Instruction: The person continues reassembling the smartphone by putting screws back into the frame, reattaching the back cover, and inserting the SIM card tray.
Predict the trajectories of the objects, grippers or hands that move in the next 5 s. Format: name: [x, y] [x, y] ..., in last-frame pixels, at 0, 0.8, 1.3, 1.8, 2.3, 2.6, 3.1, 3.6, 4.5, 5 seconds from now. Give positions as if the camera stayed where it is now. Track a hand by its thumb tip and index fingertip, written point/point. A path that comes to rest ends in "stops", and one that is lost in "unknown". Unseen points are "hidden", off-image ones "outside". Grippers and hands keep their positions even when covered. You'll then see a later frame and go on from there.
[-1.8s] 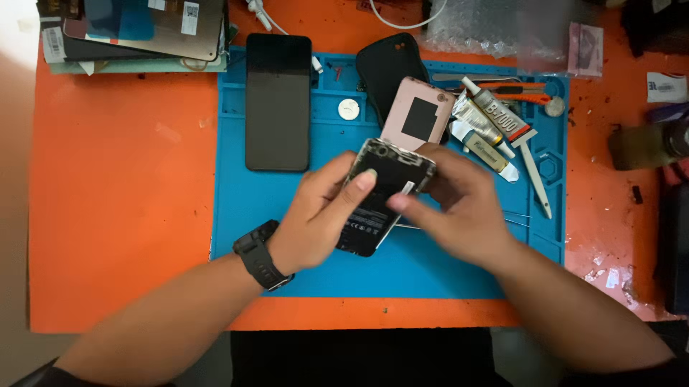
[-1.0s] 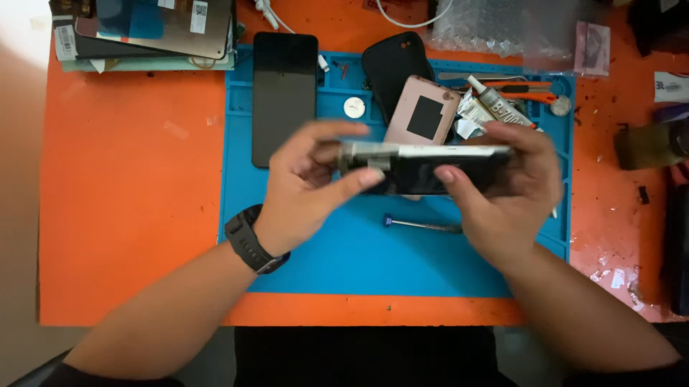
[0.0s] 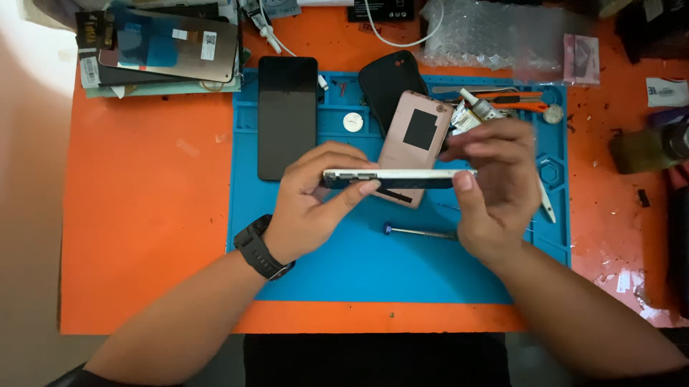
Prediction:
opened smartphone with exposed battery: [398, 178] [395, 193] [382, 192] [416, 189] [418, 211] [414, 208] [362, 193] [373, 253] [365, 245] [365, 245]
silver screwdriver with blue cap: [423, 232] [423, 232] [423, 232] [423, 232] [423, 232] [423, 232] [423, 232] [469, 218] [457, 169] [446, 187]
left hand: [373, 185]/[376, 168] [380, 196]/[383, 184] [360, 172]/[367, 167] [383, 202]/[391, 186] [382, 208]/[398, 198] [381, 205]/[394, 195] [360, 179]/[369, 165] [376, 236]/[390, 223] [392, 261]/[387, 216] [397, 218]/[401, 203]
right hand: [460, 170]/[467, 151] [406, 198]/[414, 185] [426, 185]/[416, 157] [435, 205]/[450, 177] [430, 215]/[419, 209] [442, 208]/[417, 202] [437, 239]/[431, 218] [470, 229]/[465, 215] [449, 181]/[505, 134] [433, 203]/[490, 160]

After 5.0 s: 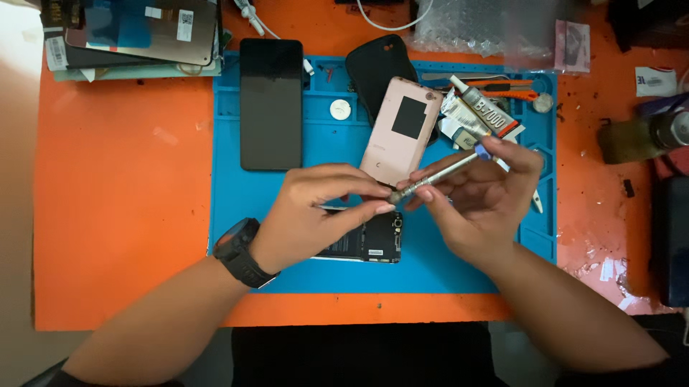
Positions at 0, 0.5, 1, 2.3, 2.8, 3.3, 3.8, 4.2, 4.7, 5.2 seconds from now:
silver screwdriver with blue cap: [436, 177] [455, 183] [452, 206] [405, 200] [392, 199] [382, 208] [386, 203] [384, 208] [382, 213] [413, 188]
left hand: [386, 209]/[390, 194] [376, 199]/[381, 186] [382, 214]/[386, 198] [347, 270]/[342, 212] [345, 271]/[340, 214] [348, 270]/[346, 214] [346, 273]/[344, 212] [345, 273]/[342, 215] [347, 273]/[345, 212] [379, 242]/[377, 201]
right hand: [422, 193]/[482, 150] [439, 195]/[513, 163] [432, 212]/[515, 208] [397, 210]/[441, 185] [390, 212]/[421, 182] [383, 225]/[401, 197] [394, 213]/[409, 185] [385, 219]/[401, 192] [379, 220]/[390, 199] [412, 200]/[458, 163]

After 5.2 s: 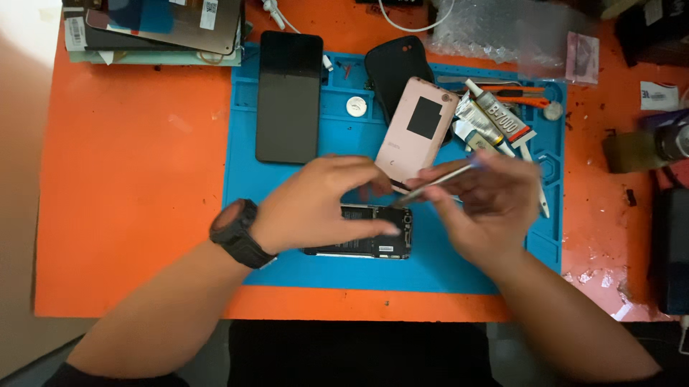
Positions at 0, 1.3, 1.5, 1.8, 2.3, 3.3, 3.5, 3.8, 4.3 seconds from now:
silver screwdriver with blue cap: [436, 182] [476, 191] [464, 199] [452, 212] [475, 214] [442, 205] [438, 209] [444, 202] [440, 203]
left hand: [394, 237]/[392, 196] [396, 210]/[398, 192] [399, 207]/[397, 195] [396, 206]/[396, 198] [384, 268]/[395, 219] [381, 262]/[383, 217] stops
right hand: [429, 196]/[479, 160] [449, 204]/[550, 187] [436, 211]/[524, 199] [417, 218]/[513, 214] [449, 221]/[529, 209] [429, 219]/[470, 197] [425, 223]/[458, 202] [445, 210]/[478, 193] [436, 210]/[471, 194]

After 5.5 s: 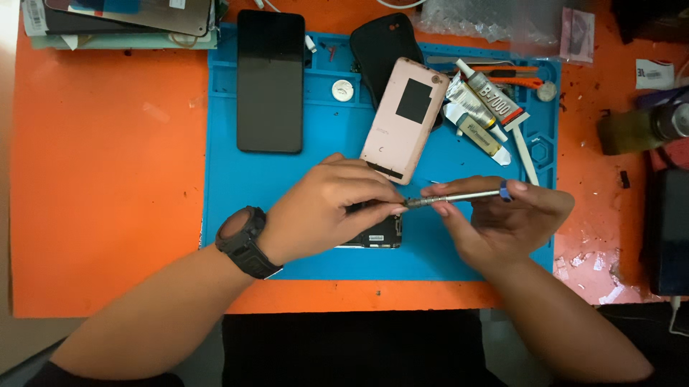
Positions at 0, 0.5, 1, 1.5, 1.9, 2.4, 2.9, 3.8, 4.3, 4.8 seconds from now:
opened smartphone with exposed battery: [364, 232] [364, 232] [364, 232] [362, 223] [359, 224] [359, 224] [358, 223] [363, 218] stops
silver screwdriver with blue cap: [456, 197] [474, 204] [467, 208] [439, 209] [425, 215] [424, 217] [432, 208] [469, 205] [457, 205] [437, 213]
left hand: [398, 216]/[407, 205] [396, 221]/[402, 211] [397, 226]/[404, 204] [380, 251]/[385, 211] [381, 250]/[382, 210] [380, 252]/[381, 211] [382, 250]/[381, 211] [401, 231]/[400, 212] [399, 221]/[401, 217] [389, 250]/[385, 210]
right hand: [435, 208]/[511, 189] [460, 207]/[545, 196] [450, 213]/[533, 205] [423, 218]/[470, 197] [415, 232]/[452, 208] [421, 229]/[448, 215] [417, 224]/[462, 195] [524, 197]/[438, 209] [434, 216]/[510, 192] [412, 224]/[473, 202]

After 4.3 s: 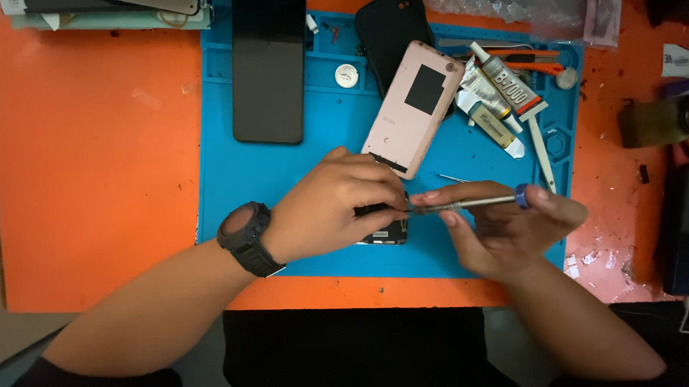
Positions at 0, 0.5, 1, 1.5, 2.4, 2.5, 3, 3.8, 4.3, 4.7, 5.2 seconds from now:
silver screwdriver with blue cap: [469, 203] [447, 210] [441, 208] [446, 207] [436, 208] [438, 208] [437, 208] [479, 189] [477, 197] [465, 218] [444, 211]
left hand: [405, 217]/[408, 213] [394, 246]/[391, 204] [392, 247]/[389, 204] [393, 247]/[391, 203] [394, 246]/[389, 204] [393, 246]/[387, 206] [393, 246]/[389, 203] [409, 220]/[413, 213] [404, 221]/[410, 214] [408, 228]/[406, 213] [393, 253]/[392, 203]
right hand: [444, 213]/[532, 191] [418, 220]/[488, 201] [417, 220]/[477, 201] [425, 225]/[485, 202] [417, 223]/[467, 203] [418, 221]/[469, 200] [417, 221]/[469, 197] [453, 195]/[535, 168] [446, 204]/[548, 175] [428, 220]/[527, 215] [417, 222]/[481, 201]

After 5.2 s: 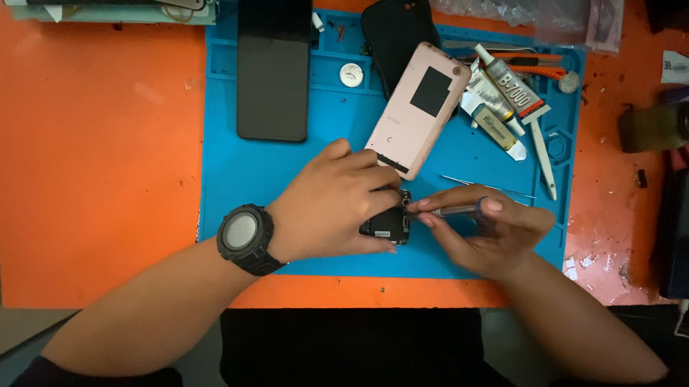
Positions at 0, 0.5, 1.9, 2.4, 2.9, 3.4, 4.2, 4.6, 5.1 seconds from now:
opened smartphone with exposed battery: [376, 224] [375, 224] [373, 224] [375, 224] [372, 211] [372, 211] [372, 211] [372, 211] [352, 217]
silver screwdriver with blue cap: [449, 211] [444, 213] [434, 220] [435, 224] [476, 187] [477, 202] [502, 209] [497, 213] [431, 191]
left hand: [395, 252]/[395, 203] [395, 252]/[393, 202] [394, 252]/[394, 205] [394, 251]/[392, 204] [416, 230]/[406, 204] [419, 224]/[419, 199] [413, 206]/[418, 197] [414, 209]/[419, 200] [354, 255]/[356, 199]
right hand: [421, 221]/[488, 200] [419, 227]/[479, 203] [421, 230]/[453, 218] [408, 229]/[456, 224] [449, 198]/[536, 170] [445, 206]/[549, 189] [469, 210]/[582, 214] [460, 210]/[579, 216] [407, 208]/[469, 182]

